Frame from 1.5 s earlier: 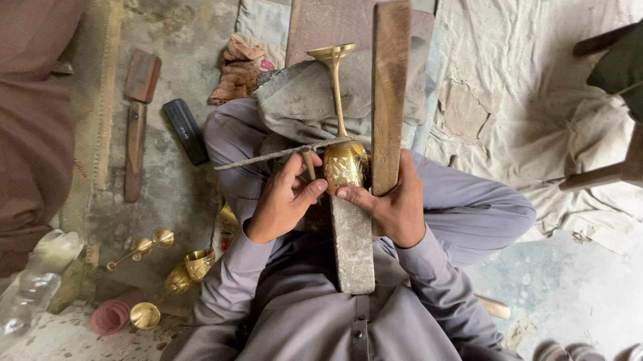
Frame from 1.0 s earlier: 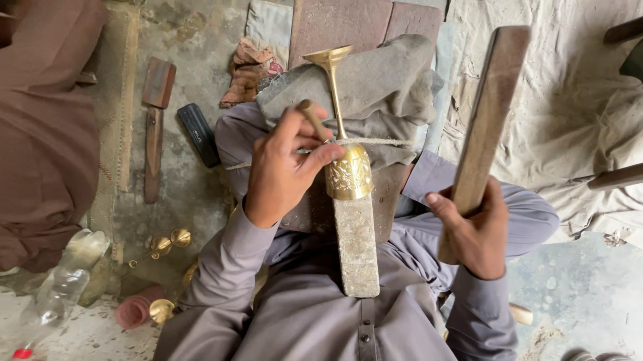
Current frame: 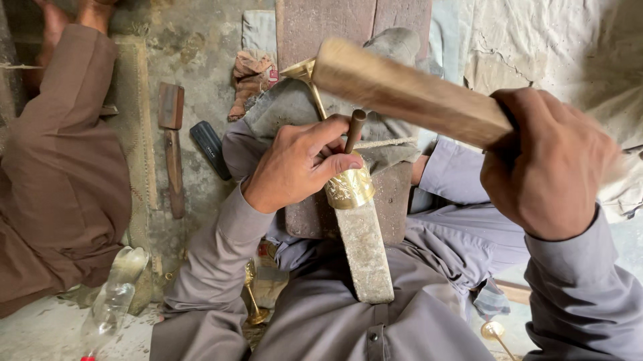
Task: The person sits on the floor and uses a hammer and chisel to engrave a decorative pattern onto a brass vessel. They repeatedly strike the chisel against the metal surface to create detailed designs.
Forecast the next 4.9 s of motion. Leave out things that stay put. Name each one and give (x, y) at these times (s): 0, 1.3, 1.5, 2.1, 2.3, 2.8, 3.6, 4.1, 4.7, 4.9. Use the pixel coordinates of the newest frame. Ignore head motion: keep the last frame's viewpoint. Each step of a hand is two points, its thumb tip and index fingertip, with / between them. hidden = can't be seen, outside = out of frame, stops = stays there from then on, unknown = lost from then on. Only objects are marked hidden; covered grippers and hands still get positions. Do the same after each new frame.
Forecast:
wooden mallet bar: (447, 108) (465, 95) (467, 119) (513, 76) (437, 110) (457, 132) (471, 82) (489, 100) (438, 104) (402, 123)
small metal chisel: (354, 134) (356, 135) (365, 140) (353, 129) (350, 132) (373, 146) (361, 135) (340, 127) (312, 158) (314, 163)
left hand: (363, 163)/(349, 137) (365, 166)/(352, 140) (366, 168)/(362, 139) (365, 158)/(353, 133) (364, 158)/(352, 133) (376, 169)/(369, 142) (373, 164)/(360, 140) (364, 151)/(348, 136) (337, 166)/(322, 161) (336, 167)/(324, 163)
right hand: (506, 135)/(500, 99) (500, 129)/(508, 106) (503, 152)/(506, 125) (500, 132)/(524, 109) (507, 141)/(500, 114) (515, 163)/(513, 134) (503, 136)/(512, 99) (521, 145)/(538, 115) (514, 140)/(525, 100) (519, 149)/(500, 97)

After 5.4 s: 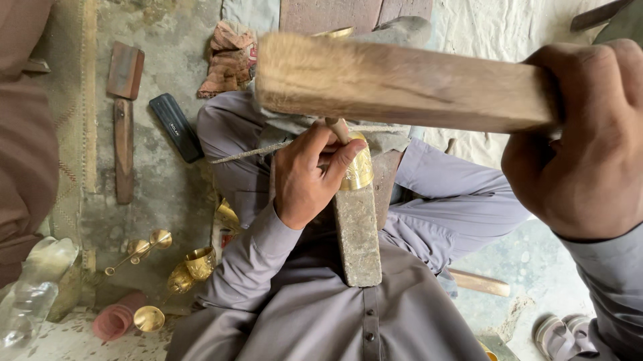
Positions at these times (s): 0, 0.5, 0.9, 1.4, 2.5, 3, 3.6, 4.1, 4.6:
wooden mallet bar: (437, 90) (461, 62) (439, 89) (432, 86) (496, 99) (461, 118) (550, 68) (458, 114) (486, 95)
small metal chisel: (341, 132) (342, 129) (342, 127) (347, 124) (369, 129) (373, 134) (370, 130) (367, 134) (336, 116)
left hand: (360, 143)/(343, 141) (361, 142)/(342, 138) (360, 141)/(342, 138) (365, 141)/(347, 134) (382, 154)/(366, 135) (380, 156)/(369, 132) (377, 157)/(365, 134) (374, 161)/(360, 143) (350, 145)/(340, 130)
right hand: (541, 112)/(547, 73) (514, 103)/(521, 67) (518, 101)/(511, 88) (511, 105)/(508, 97) (538, 141)/(548, 123) (530, 147)/(526, 130) (486, 136)/(507, 105) (507, 133)/(501, 119) (506, 134)/(523, 113)

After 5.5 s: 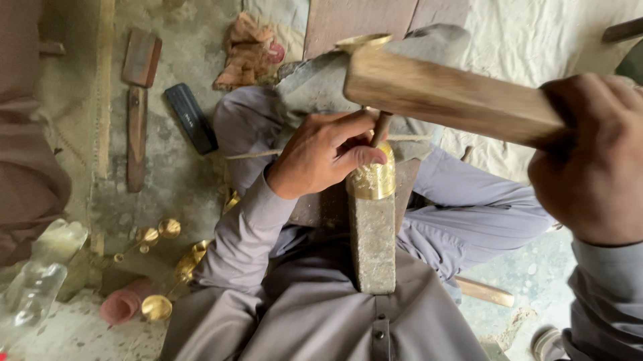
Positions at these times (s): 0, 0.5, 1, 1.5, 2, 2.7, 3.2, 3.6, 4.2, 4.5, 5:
wooden mallet bar: (482, 105) (488, 75) (482, 118) (517, 83) (507, 93) (482, 117) (601, 87) (488, 117) (603, 125) (579, 66) (498, 100)
small metal chisel: (380, 131) (381, 123) (385, 138) (386, 128) (388, 127) (390, 137) (388, 127) (395, 137) (387, 130) stops
left hand: (387, 157)/(378, 137) (391, 152)/(378, 134) (393, 164)/(382, 142) (396, 157)/(381, 135) (398, 157)/(385, 136) (399, 163)/(383, 144) (396, 159)/(378, 140) (395, 162)/(388, 139) (389, 159)/(390, 125) (391, 161)/(387, 131) (392, 159)/(381, 139)
right hand: (552, 128)/(553, 107) (557, 124)/(557, 86) (559, 140)/(558, 118) (559, 127)/(555, 100) (550, 137)/(558, 101) (561, 141)/(555, 123) (547, 143)/(557, 126) (536, 156)/(546, 130) (578, 141)/(574, 142) (541, 140)/(562, 108) (563, 138)/(569, 118)

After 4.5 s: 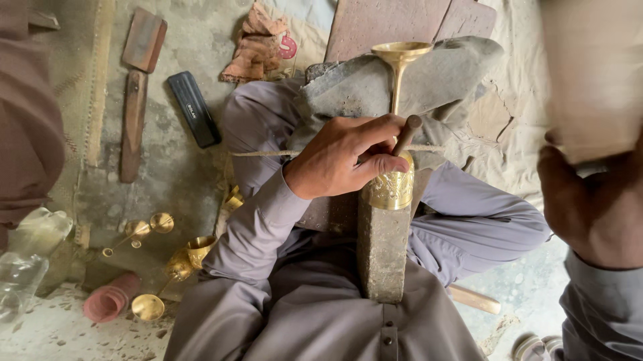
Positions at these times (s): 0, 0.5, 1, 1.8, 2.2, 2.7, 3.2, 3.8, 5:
wooden mallet bar: (593, 85) (514, 113) (531, 186) hidden hidden hidden (429, 238) (507, 192) (560, 142)
small metal chisel: (405, 137) (403, 137) (418, 156) (355, 156) (342, 153) (350, 152) (342, 166) (460, 154) (450, 143)
engraved brass goblet: (392, 179) (392, 179) (392, 179) (399, 154) (394, 152) (395, 149) (379, 116) stops
left hand: (407, 168)/(402, 138) (408, 166)/(396, 145) (417, 173)/(424, 143) (369, 180)/(368, 148) (358, 173)/(353, 143) (363, 175)/(359, 143) (362, 183)/(353, 157) (456, 177)/(467, 140) (441, 166)/(453, 128)
right hand: (552, 155)/(575, 124) (576, 153)/(584, 134) (566, 236)/(576, 223) (391, 215)/(444, 177) (381, 199)/(434, 156) (386, 198)/(411, 146) (432, 213)/(445, 208) (480, 221)/(503, 214) (540, 199)/(572, 172)

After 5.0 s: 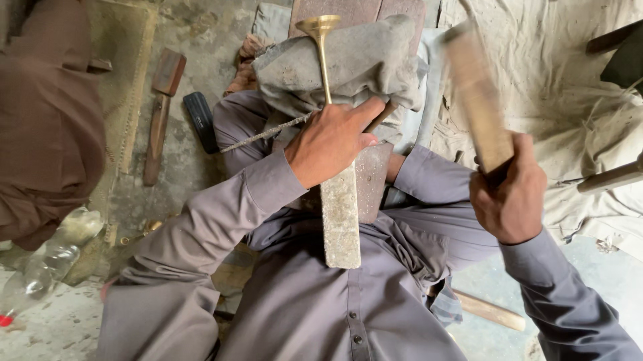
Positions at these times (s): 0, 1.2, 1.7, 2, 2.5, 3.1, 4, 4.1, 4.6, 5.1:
wooden mallet bar: (482, 115) (457, 133) (499, 108) (487, 122) (487, 139) (495, 133) (519, 119) (479, 141) (484, 135) (506, 123)
small metal chisel: (379, 119) (373, 122) (375, 124) (375, 126) (372, 132) (374, 132) (357, 138) (363, 139) (350, 139) (346, 143)
left hand: (377, 142)/(377, 105) (367, 147)/(366, 118) (369, 147)/(367, 123) (369, 149)/(366, 126) (367, 151)/(369, 128) (370, 154)/(372, 129) (356, 157)/(357, 132) (361, 157)/(362, 135) (352, 160)/(354, 130) (348, 165)/(348, 133)
right hand: (480, 172)/(499, 140) (493, 176)/(488, 145) (473, 179)/(493, 148) (474, 181)/(490, 155) (510, 172)/(512, 146) (504, 182)/(511, 157) (508, 161)/(518, 144) (530, 174)/(522, 154) (520, 168)/(522, 144) (513, 171)/(525, 141)

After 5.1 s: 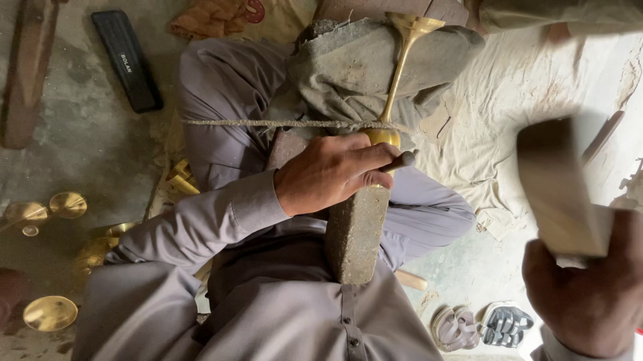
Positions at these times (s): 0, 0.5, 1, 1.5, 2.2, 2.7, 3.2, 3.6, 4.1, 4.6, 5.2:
wooden mallet bar: (563, 196) (567, 204) (509, 203) (423, 155) (480, 161) (542, 156) (506, 171) (522, 161) (511, 165) (553, 155) (578, 157)
small metal chisel: (396, 163) (391, 163) (385, 169) (337, 145) (400, 135) (428, 148) (429, 148) (438, 146) (433, 139) (438, 140) (442, 153)
engraved brass goblet: (383, 135) (383, 135) (383, 135) (377, 143) (379, 116) stops
left hand: (390, 189)/(405, 155) (388, 189)/(395, 159) (382, 191)/(397, 153) (345, 162)/(335, 146) (406, 163)/(395, 132) (416, 171)/(429, 138) (420, 169)/(430, 140) (426, 167)/(439, 137) (415, 159)/(428, 134) (415, 160)/(426, 135) (418, 167)/(432, 147)
right hand: (554, 239)/(582, 222) (548, 236)/(581, 218) (554, 241)/(569, 223) (400, 221)/(410, 183) (448, 205)/(471, 180) (489, 210)/(515, 186) (503, 205)/(520, 184) (519, 202)/(537, 181) (512, 204)/(537, 182) (514, 205)/(530, 183) (529, 206)/(550, 177)

